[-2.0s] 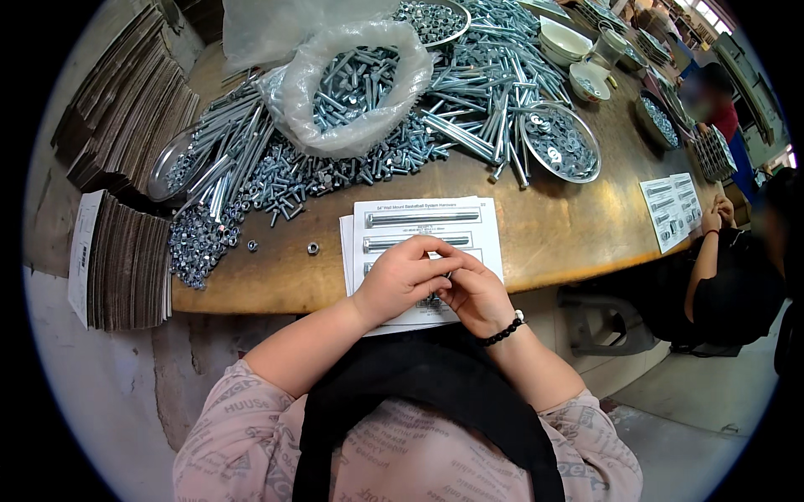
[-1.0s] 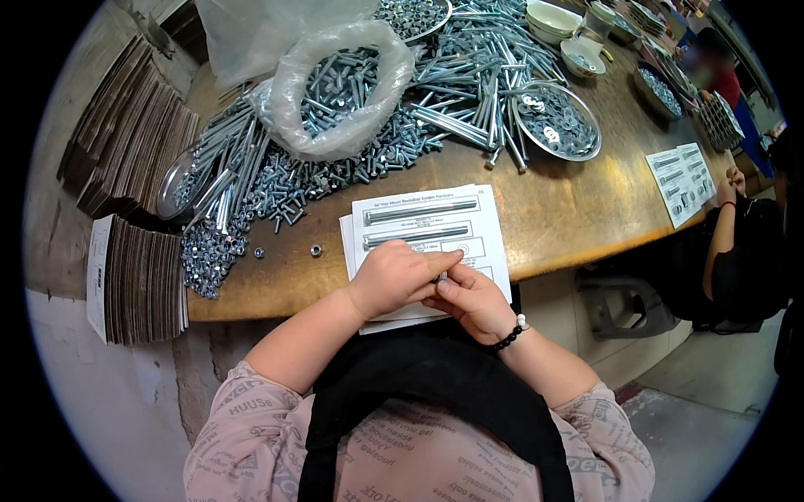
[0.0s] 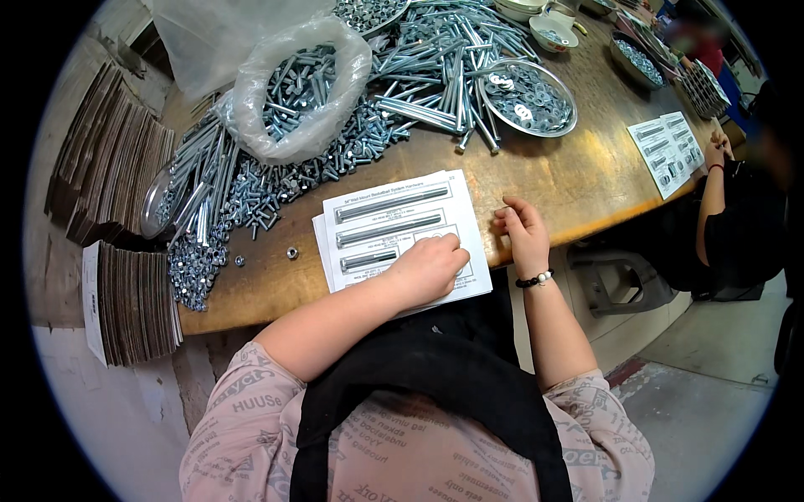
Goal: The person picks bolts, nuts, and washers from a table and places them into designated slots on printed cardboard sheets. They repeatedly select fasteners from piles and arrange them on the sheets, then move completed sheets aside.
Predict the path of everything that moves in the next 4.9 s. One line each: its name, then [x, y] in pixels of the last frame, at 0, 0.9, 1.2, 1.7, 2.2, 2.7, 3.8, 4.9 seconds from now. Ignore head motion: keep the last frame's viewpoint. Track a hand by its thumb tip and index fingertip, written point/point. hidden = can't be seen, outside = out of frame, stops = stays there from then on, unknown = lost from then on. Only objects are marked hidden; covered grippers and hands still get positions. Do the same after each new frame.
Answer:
printed cardboard sheet with full set of fasteners: [404, 240] [406, 247] [406, 246] [430, 244] [465, 241] [529, 226] [588, 197] [587, 200]
thick round metal washer: [432, 260] [450, 268] [450, 268] [479, 265] [516, 258] [578, 237] [624, 214] [623, 216]
printed cardboard sheet: hidden hidden hidden [328, 258] [352, 224] [414, 223] [414, 223] [384, 240]
printed cardboard sheet: hidden hidden hidden hidden [359, 220] [362, 235] [365, 225] [338, 226]
left hand: [449, 272]/[461, 259] [331, 271]/[334, 260] [326, 267]/[332, 258] [349, 263]/[358, 252] [380, 255]/[390, 249] [468, 253]/[473, 239] [390, 298]/[384, 253] [381, 289]/[373, 257]
right hand: [507, 210]/[503, 200] [499, 286]/[495, 262] [498, 287]/[495, 263] [522, 279]/[521, 259] [549, 268]/[545, 251] [581, 260]/[572, 249] [572, 225]/[581, 206] [421, 113]/[426, 107]

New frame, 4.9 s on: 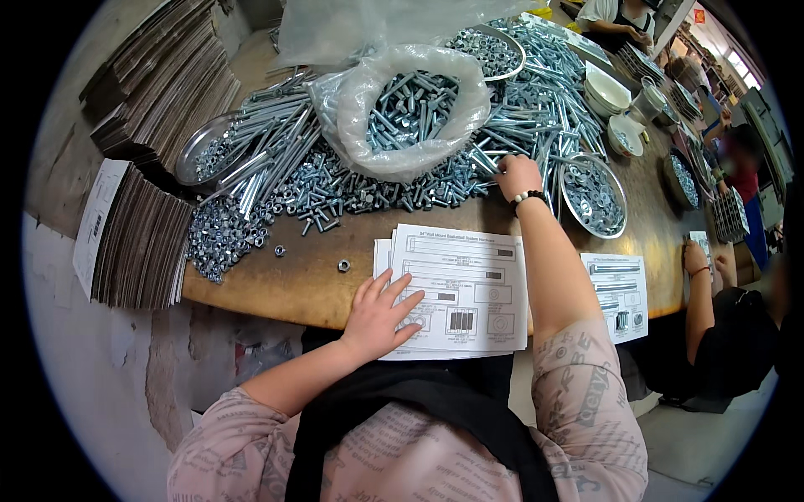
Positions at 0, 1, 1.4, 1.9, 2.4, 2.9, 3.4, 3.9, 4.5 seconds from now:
printed cardboard sheet: [393, 254] [387, 278] stops
medium-length hex bolt: [492, 164] [454, 271] stops
long hex bolt: hidden hidden hidden [243, 170] [269, 164] [422, 224] [457, 240] [461, 249] [459, 249]
left hand: [417, 327]/[419, 296] [404, 278]/[407, 259] [403, 273]/[406, 258] [275, 178]/[270, 169] [296, 165]/[289, 156] [413, 219]/[412, 209] [410, 243]/[412, 230] [404, 250]/[409, 237] [404, 109]/[416, 102]
right hand: [496, 174]/[502, 170] [505, 275]/[503, 269] [504, 279]/[505, 269] [537, 285]/[533, 278] [541, 276]/[540, 268] [464, 255]/[463, 237] [501, 251]/[500, 240] [518, 253]/[515, 249] [536, 258]/[532, 253]

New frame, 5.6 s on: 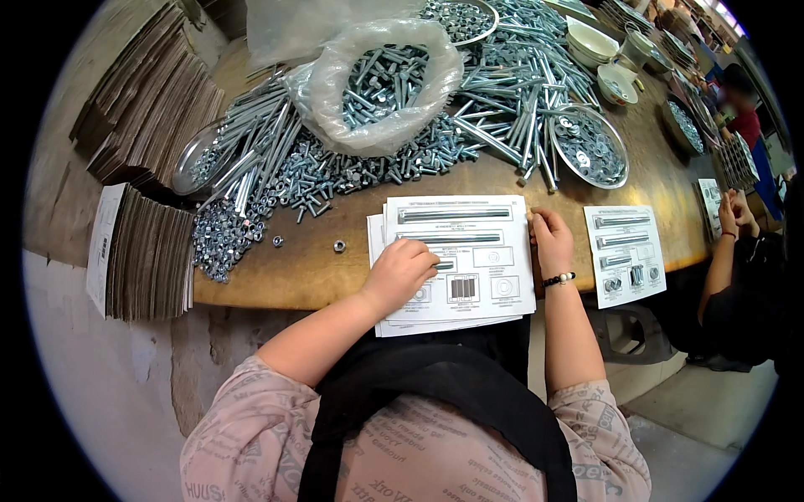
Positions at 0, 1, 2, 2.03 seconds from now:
silver hex nut: [278, 241] [260, 231] [407, 294] [407, 294]
left hand: [434, 272]/[436, 262] [286, 241]/[283, 231] [394, 266]/[391, 243] [385, 254]/[381, 231]

